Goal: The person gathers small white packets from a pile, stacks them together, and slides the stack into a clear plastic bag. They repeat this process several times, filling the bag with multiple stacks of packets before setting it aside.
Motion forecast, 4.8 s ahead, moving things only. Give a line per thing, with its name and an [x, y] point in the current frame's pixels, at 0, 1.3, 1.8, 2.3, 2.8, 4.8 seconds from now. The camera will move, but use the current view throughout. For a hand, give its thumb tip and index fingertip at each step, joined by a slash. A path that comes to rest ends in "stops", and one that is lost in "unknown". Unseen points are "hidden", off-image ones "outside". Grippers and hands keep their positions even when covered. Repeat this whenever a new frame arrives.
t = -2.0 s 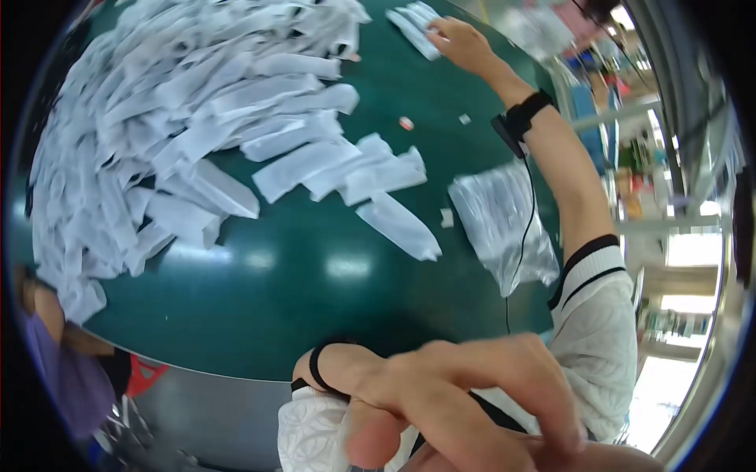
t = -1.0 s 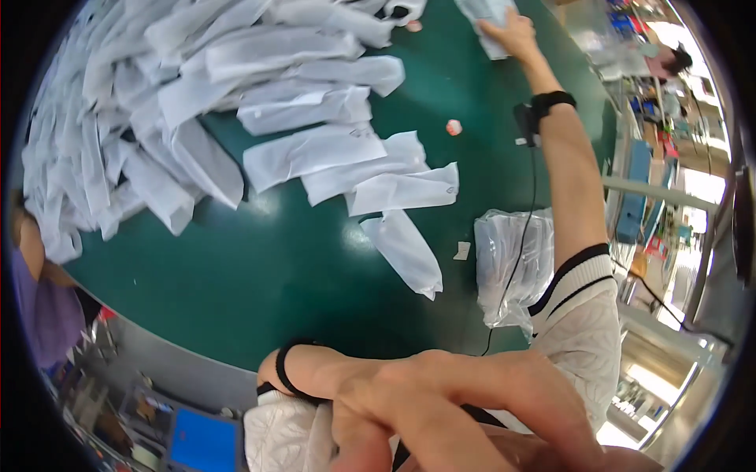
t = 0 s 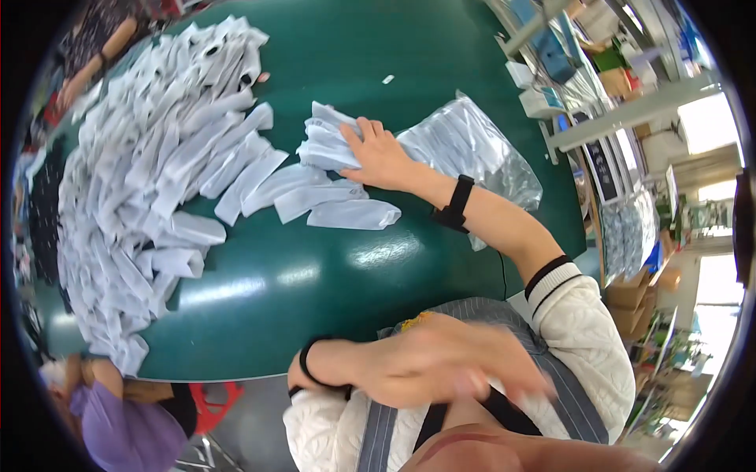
bunch of white packets: [331, 138] [384, 133] [384, 133] [384, 133] [384, 133] hidden
stack of white packets: [353, 215] [358, 206] [359, 235] [390, 257] [389, 227] [439, 264]
white packet: [319, 198] [319, 198] [315, 179] [346, 218] hidden hidden
left hand: [466, 391]/[518, 404] [544, 440]/[588, 403] [362, 264]/[347, 247] [363, 278]/[361, 269] [371, 250]/[367, 229] [422, 295]/[420, 253]
right hand: [347, 169]/[345, 119] [386, 211]/[381, 201] [344, 181]/[340, 173] [377, 207]/[389, 203] [368, 169]/[367, 158] [437, 211]/[422, 203]

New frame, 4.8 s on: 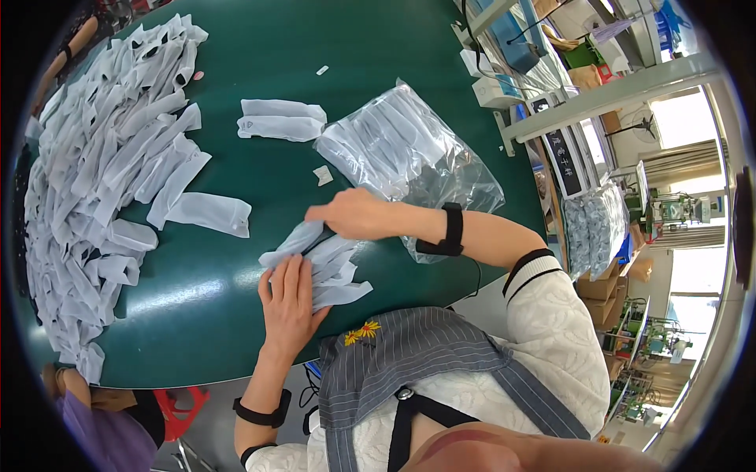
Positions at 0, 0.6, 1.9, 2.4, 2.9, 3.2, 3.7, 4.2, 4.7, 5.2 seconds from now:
clear plastic bag: [411, 159] [411, 159] [372, 167] [356, 166] [370, 160] [352, 164] [365, 154] [389, 127] [384, 134] [384, 134]
stack of white packets: [325, 271] [313, 263] [485, 235] [329, 189] [325, 155] [310, 151] hidden hidden hidden hidden
white packet: [283, 111] [283, 111] [283, 111] [283, 111] [283, 111] [283, 111] [283, 111] [283, 111] [278, 201] [272, 210]
stack of white packets: hidden hidden hidden hidden hidden hidden hidden hidden [294, 221] [309, 247]
left hand: [321, 303]/[306, 261] [315, 297]/[290, 256] [419, 243]/[424, 204] [329, 243]/[344, 226] [404, 241]/[418, 228] [392, 261]/[406, 248] [399, 237]/[415, 216] [328, 135]/[323, 102] [298, 226]/[276, 205] [296, 271]/[293, 254]
right hand: [330, 216]/[314, 209] [329, 297]/[289, 260] [475, 277]/[491, 229] [348, 219]/[336, 180] [312, 188]/[318, 147] [300, 184]/[303, 142] [340, 186]/[342, 166] [411, 176]/[410, 165] [325, 218]/[325, 197] [311, 208]/[311, 197]

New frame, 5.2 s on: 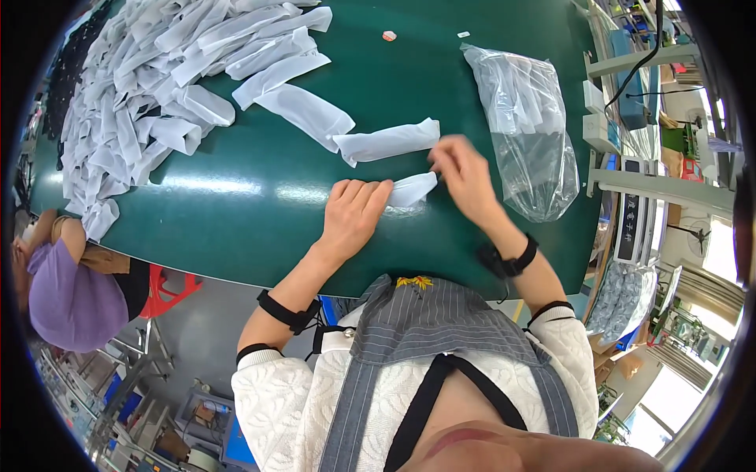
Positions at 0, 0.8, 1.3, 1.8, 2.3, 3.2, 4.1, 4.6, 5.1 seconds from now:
stack of white packets: [404, 192] [377, 188] [349, 179] [371, 193] [390, 231] [393, 209] [418, 176] [419, 188] [518, 208]
white packet: [280, 78] [289, 66] [325, 154] hidden hidden hidden hidden hidden hidden
bunch of white packets: hidden hidden [285, 60] [297, 96] [403, 130] [403, 130] hidden hidden hidden
white packet: hidden hidden hidden [279, 70] [375, 121] stops
left hand: [379, 209]/[385, 191] [373, 201]/[373, 174] [349, 199]/[340, 170] [368, 217]/[359, 192] [385, 247]/[394, 213] [383, 233]/[395, 192] [417, 214]/[405, 170] [428, 241]/[431, 197] [510, 193]/[527, 179]
right hand: [429, 158]/[431, 148] [284, 91]/[291, 79] [354, 150]/[372, 147] [315, 124]/[301, 88] [334, 172]/[332, 154] [424, 180]/[431, 180] [428, 256]/[429, 226] [424, 228]/[439, 175] [507, 222]/[533, 189]

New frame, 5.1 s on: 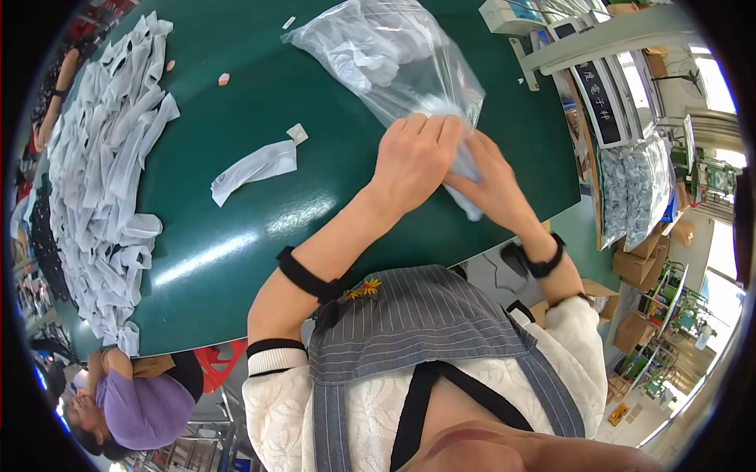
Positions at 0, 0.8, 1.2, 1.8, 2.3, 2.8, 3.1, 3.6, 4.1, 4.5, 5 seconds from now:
clear plastic bag: [396, 65] [402, 64] [413, 68] stops
stack of white packets: [455, 153] [408, 56] hidden hidden hidden hidden hidden hidden hidden hidden hidden
white packet: [254, 169] [254, 169] [254, 169] [254, 169] [287, 179] [299, 224] hidden hidden hidden hidden hidden
bunch of white packets: hidden hidden [150, 240] [200, 194] [196, 192] [196, 192] hidden hidden hidden hidden hidden
stack of white packets: hidden hidden hidden hidden hidden hidden [302, 212] [311, 207] [322, 196] [344, 212] [355, 224]
white packet: hidden hidden hidden hidden [200, 168] [200, 168] [200, 168] [243, 186] hidden hidden hidden
white packet: hidden hidden hidden [201, 135] [201, 135] [201, 135] [201, 135] [201, 135] [216, 117] [265, 148] [298, 152]
left hand: [433, 146]/[442, 121] [421, 162]/[426, 145] [133, 244]/[128, 234] [207, 178]/[195, 175] [314, 192]/[294, 166] [294, 240]/[286, 229] [291, 228]/[284, 217] [303, 229]/[286, 211] [322, 219]/[302, 197] [342, 242]/[324, 210] [343, 253]/[333, 220]
right hand: [452, 174]/[462, 124] [436, 81]/[447, 50] [423, 180]/[386, 174] [361, 266]/[351, 252] [325, 169]/[332, 157] [262, 158]/[255, 151] [320, 184]/[306, 183] [304, 158]/[292, 153] [216, 153]/[199, 152] [305, 121]/[306, 118] [362, 160]/[345, 149]

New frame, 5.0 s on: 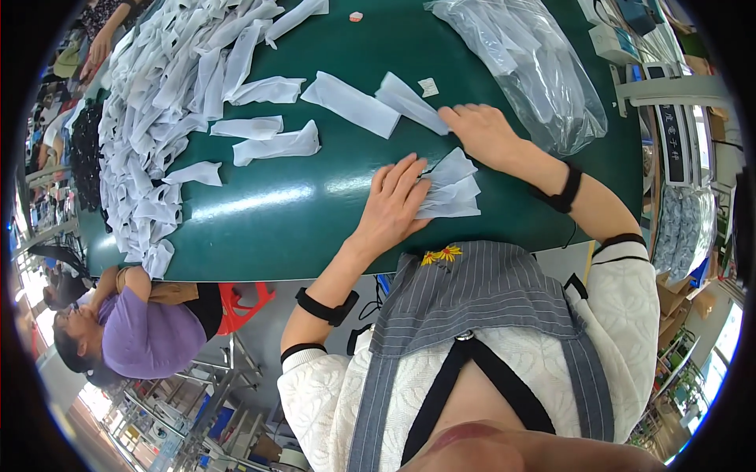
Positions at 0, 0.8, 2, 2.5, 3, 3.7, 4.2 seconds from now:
clear plastic bag: [532, 65] [532, 65] [532, 65] [532, 65] [532, 65] [514, 58] [508, 68]
stack of white packets: [446, 189] [424, 195] [434, 171] [437, 172] [452, 171] [549, 146] [496, 91]
white packet: [351, 104] [358, 131] hidden hidden hidden hidden hidden
left hand: [425, 215]/[428, 179] [412, 224]/[402, 189] [399, 163]/[399, 146] [405, 162]/[401, 146] [431, 173]/[427, 156] [533, 150]/[542, 139] [558, 171]/[572, 159]
right hand: [463, 131]/[449, 117] [400, 127]/[394, 115] [444, 211]/[453, 145] [446, 212]/[450, 147] [454, 208]/[459, 146] [553, 172]/[577, 131] [492, 123]/[505, 87]

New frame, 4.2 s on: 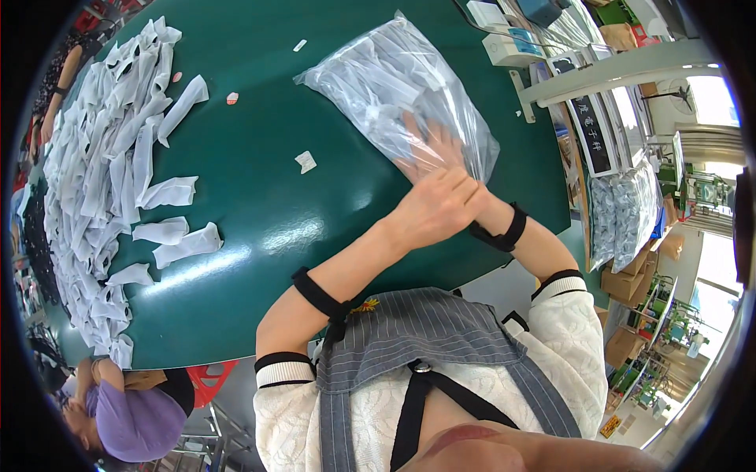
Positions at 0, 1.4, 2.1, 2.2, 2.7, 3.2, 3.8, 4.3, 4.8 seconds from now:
stack of white packets: hidden [304, 203] [295, 238] [302, 241] [316, 244] [318, 239] [331, 263] [319, 235] [338, 251]
white packet: hidden [288, 177] [255, 209] [255, 209] [255, 209] [250, 206] [272, 245] hidden hidden
white packet: hidden [254, 169] [254, 169] [254, 169] [254, 169] [254, 169] [254, 169] [254, 169] [295, 248]
left hand: [469, 201]/[482, 186] [256, 172]/[244, 157] [284, 254]/[264, 237] [294, 265]/[278, 247] [297, 257]/[294, 243] [301, 251]/[296, 238] [312, 274]/[308, 259] [313, 254]/[303, 235] [330, 263]/[317, 240]
right hand: [400, 162]/[409, 121] [317, 222]/[300, 198] [293, 240]/[291, 224] [298, 225]/[298, 203] [299, 211]/[306, 178] [303, 208]/[316, 193] [317, 226]/[323, 213] [311, 176]/[309, 160] [363, 215]/[350, 217]

